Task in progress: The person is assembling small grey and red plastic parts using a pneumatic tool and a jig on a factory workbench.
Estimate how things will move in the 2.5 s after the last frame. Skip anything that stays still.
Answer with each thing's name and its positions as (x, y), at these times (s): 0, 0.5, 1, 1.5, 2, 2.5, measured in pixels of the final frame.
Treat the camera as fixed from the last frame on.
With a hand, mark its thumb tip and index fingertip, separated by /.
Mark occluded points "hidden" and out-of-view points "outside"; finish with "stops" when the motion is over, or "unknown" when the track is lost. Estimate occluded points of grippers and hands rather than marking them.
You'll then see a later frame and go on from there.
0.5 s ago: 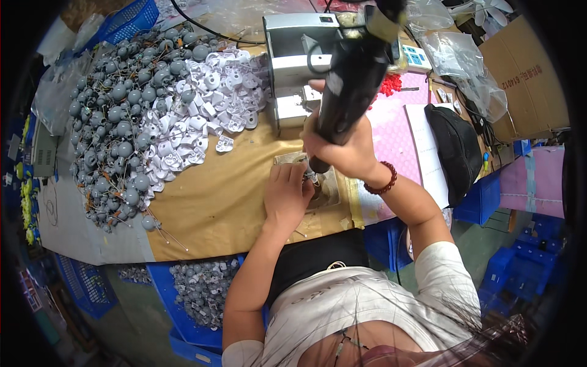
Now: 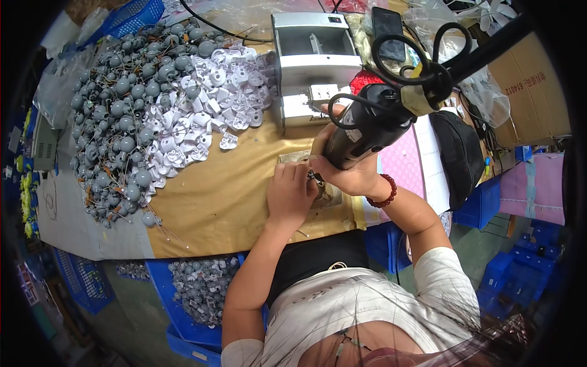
black electric screwdriver: (365, 128) (358, 171) (377, 89) (361, 89) stops
left hand: (308, 183)/(307, 168) (310, 186)/(309, 167) (307, 183)/(303, 163) (308, 186)/(304, 173) (307, 185)/(304, 171) (235, 302)/(231, 288)
right hand: (313, 159)/(320, 106) (319, 184)/(316, 143) (342, 116)/(356, 91) (313, 166)/(311, 159) (310, 136)/(303, 139) (379, 114)/(378, 105)

